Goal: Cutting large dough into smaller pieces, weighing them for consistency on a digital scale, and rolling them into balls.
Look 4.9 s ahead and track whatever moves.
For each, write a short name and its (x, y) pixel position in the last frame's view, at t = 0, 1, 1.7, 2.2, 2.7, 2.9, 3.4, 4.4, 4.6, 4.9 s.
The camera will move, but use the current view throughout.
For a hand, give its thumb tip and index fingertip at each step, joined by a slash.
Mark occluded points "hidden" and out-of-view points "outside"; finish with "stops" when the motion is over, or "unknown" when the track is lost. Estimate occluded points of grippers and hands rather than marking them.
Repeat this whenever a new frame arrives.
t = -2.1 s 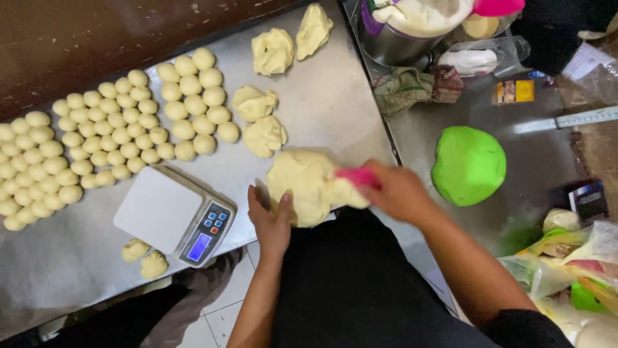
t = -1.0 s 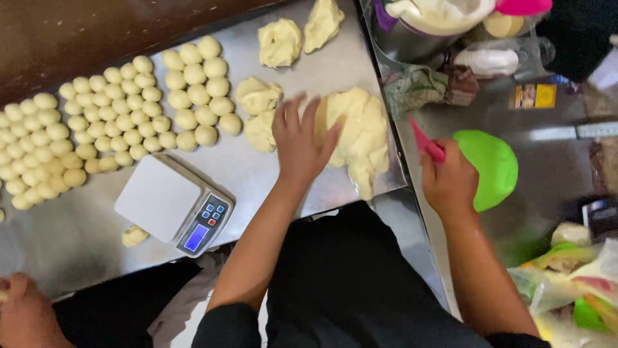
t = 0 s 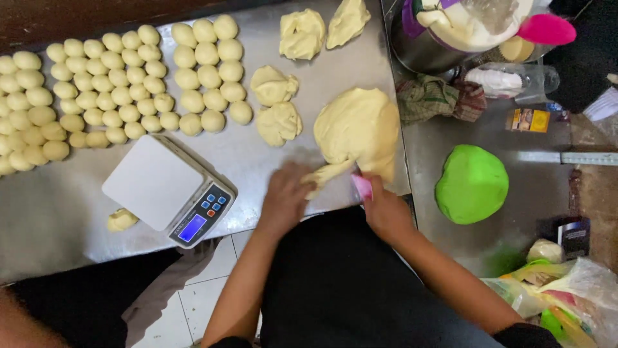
pink dough scraper: (362, 187) (312, 181) (324, 188) (336, 178) (331, 198) (347, 194) (356, 155) (318, 190) (294, 185) (277, 166)
large mass of yellow dough: (357, 130) (357, 130) (357, 130) (357, 130) (357, 130) (357, 130) (359, 121) (350, 141) stops
fist-sized dough portion: (323, 176) (305, 191) (303, 191) (323, 179) (205, 194) (159, 193) stops
left hand: (311, 193)/(313, 186) (305, 202)/(298, 188) (302, 206)/(290, 181) (319, 191)/(321, 178) (198, 201)/(178, 195) (150, 196)/(133, 201) (338, 169)/(338, 151) (289, 191)/(291, 183) (284, 196)/(285, 188) (278, 197)/(274, 189)
right hand: (366, 199)/(369, 189) (319, 195)/(321, 176) (324, 191)/(334, 172) (338, 183)/(340, 162) (330, 204)/(338, 183) (347, 203)/(356, 182) (359, 167)/(367, 150) (319, 204)/(328, 179) (304, 194)/(303, 178) (286, 178)/(289, 160)

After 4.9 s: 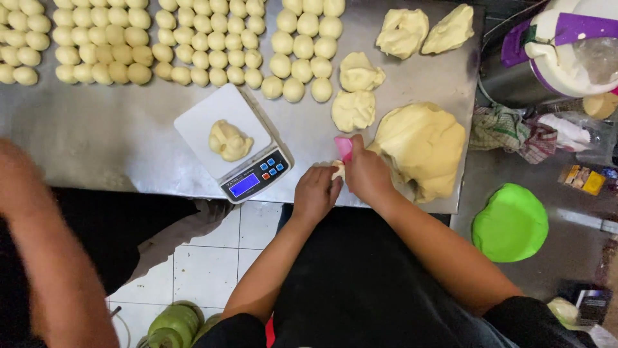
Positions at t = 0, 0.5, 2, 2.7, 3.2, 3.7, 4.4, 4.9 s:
pink dough scraper: (344, 148) (358, 176) (360, 192) (428, 191) (385, 184) (369, 184) (375, 191) (355, 179)
fist-sized dough portion: (230, 140) (230, 140) (227, 137) (224, 134) (224, 134) (224, 134) (287, 146) (339, 187)
left hand: (338, 177)/(337, 168) (256, 150)/(257, 149) (233, 130)/(207, 123) (387, 161)/(391, 147) (357, 181)/(361, 172) (327, 162)/(325, 142) (291, 161)/(287, 132) (338, 205)/(346, 176)
right hand: (349, 162)/(356, 146) (361, 188)/(369, 171) (362, 202)/(370, 183) (425, 198)/(445, 187) (385, 195)/(397, 178) (373, 195)/(380, 176) (379, 205)/(387, 189) (359, 195)/(366, 178)

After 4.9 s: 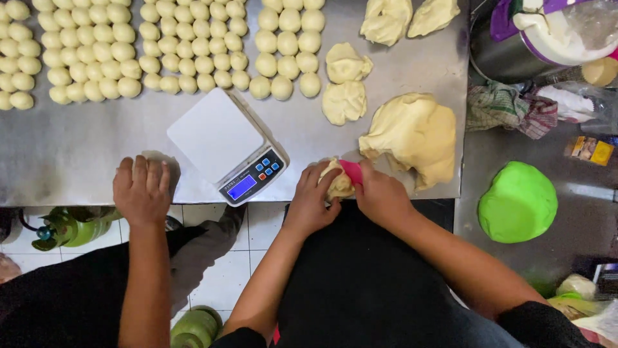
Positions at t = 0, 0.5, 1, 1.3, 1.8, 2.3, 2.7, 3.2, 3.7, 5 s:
pink dough scraper: (351, 172) (342, 163) (383, 181) (376, 186) (375, 187) (382, 186) (400, 180) (408, 147) (370, 155) (365, 159)
fist-sized dough portion: (336, 181) (248, 148) (213, 139) (213, 139) (227, 135) (148, 141) (162, 173) stops
left hand: (337, 200)/(341, 169) (260, 160)/(220, 144) (196, 134)/(183, 126) (211, 127)/(187, 106) (237, 160)/(201, 109) (156, 151)/(119, 146) (225, 160)/(184, 156) (373, 158)/(377, 148) (351, 186)/(355, 176) (349, 174)/(348, 158)
right hand: (357, 187)/(362, 170) (341, 166)/(354, 153) (383, 187)/(398, 168) (377, 193)/(388, 174) (376, 196)/(387, 179) (382, 194)/(393, 179) (401, 186)/(415, 172) (407, 159)/(423, 144) (378, 171)/(380, 153) (370, 171)/(377, 152)

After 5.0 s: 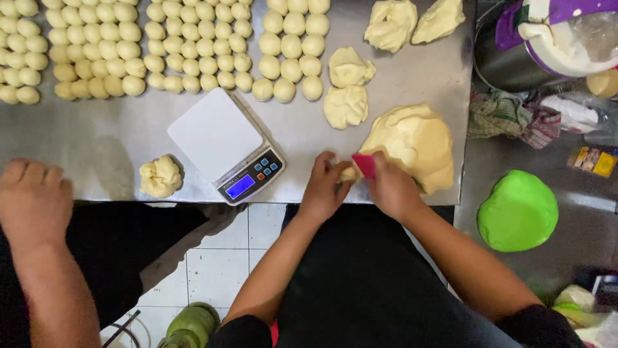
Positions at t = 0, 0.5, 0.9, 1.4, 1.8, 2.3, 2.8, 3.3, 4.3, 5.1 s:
pink dough scraper: (364, 165) (383, 170) (381, 152) (376, 170) (355, 158) (357, 186) (362, 186) (331, 170) (361, 189) (358, 189)
small dough piece: (347, 173) (250, 151) (231, 145) (231, 145) (231, 145) (271, 154) (311, 164) (325, 179) (277, 161) (216, 144)
small dough piece: hidden hidden hidden (352, 169) (348, 172) (219, 108) (219, 110) (219, 110) (219, 110) (314, 172)
left hand: (348, 180)/(347, 164) (258, 156)/(242, 148) (330, 167)/(329, 149) (346, 187)/(347, 166) (353, 185)/(343, 173) (234, 116)/(207, 112) (314, 173)/(312, 155) (326, 188)/(325, 167) (280, 170)/(267, 155) (317, 180)/(311, 165)
right hand: (369, 177)/(377, 158) (381, 179)/(393, 162) (383, 165)/(391, 147) (378, 184)/(386, 167) (359, 168)/(365, 153) (359, 194)/(368, 175) (365, 197)/(378, 177) (340, 187)/(342, 166) (369, 202)/(374, 186) (363, 206)/(370, 188)

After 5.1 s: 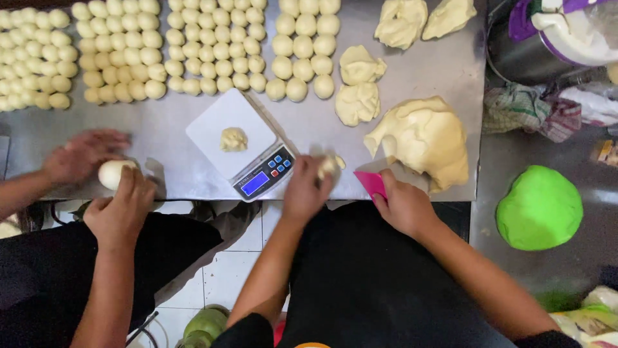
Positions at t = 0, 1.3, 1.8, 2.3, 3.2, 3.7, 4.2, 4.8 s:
pink dough scraper: (371, 184) (357, 175) (338, 186) (368, 172) (338, 169) (373, 179) (407, 139) (388, 172)
small dough piece: (327, 167) (256, 172) (305, 186) hidden hidden hidden hidden (201, 179)
left hand: (330, 174)/(324, 160) (259, 173)/(248, 167) (310, 187)/(302, 175) (218, 173)/(203, 175) (316, 155)/(315, 154) (460, 63)/(488, 42) (379, 144)/(376, 142) (374, 157)/(374, 146)
right hand: (376, 200)/(383, 182) (359, 182)/(369, 161) (341, 195)/(345, 172) (367, 178)/(380, 158) (344, 175)/(350, 153) (375, 184)/(387, 170) (407, 154)/(419, 138) (387, 175)/(396, 155)

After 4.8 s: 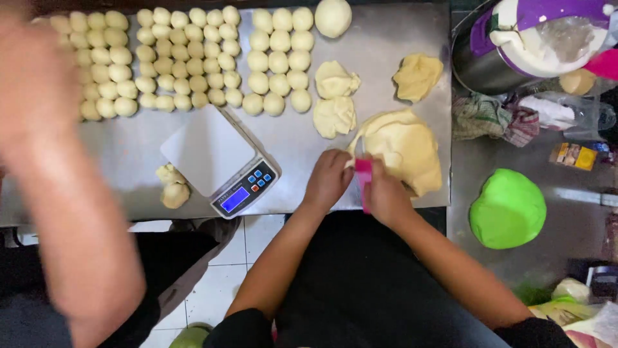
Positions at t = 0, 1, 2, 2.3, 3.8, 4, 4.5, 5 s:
pink dough scraper: (364, 180) (367, 178) (378, 178) (373, 190) (402, 178) (382, 160) (368, 175) (346, 188)
small dough piece: hidden (220, 160) (223, 160) (223, 160) (175, 178) (171, 173) stops
small dough piece: hidden hidden hidden hidden hidden hidden (349, 175) (336, 192)
left hand: (350, 165)/(349, 155) (235, 163)/(215, 157) (355, 175)/(357, 168) (342, 182)/(343, 176) (193, 167)/(172, 163) (338, 176)/(336, 156) (349, 184)/(348, 174) (335, 194)/(330, 183)
right hand: (363, 183)/(371, 164) (368, 185)/(382, 164) (380, 184)/(392, 166) (375, 199)/(386, 179) (399, 190)/(415, 174) (388, 175)/(394, 160) (371, 186)/(376, 165) (354, 193)/(355, 171)

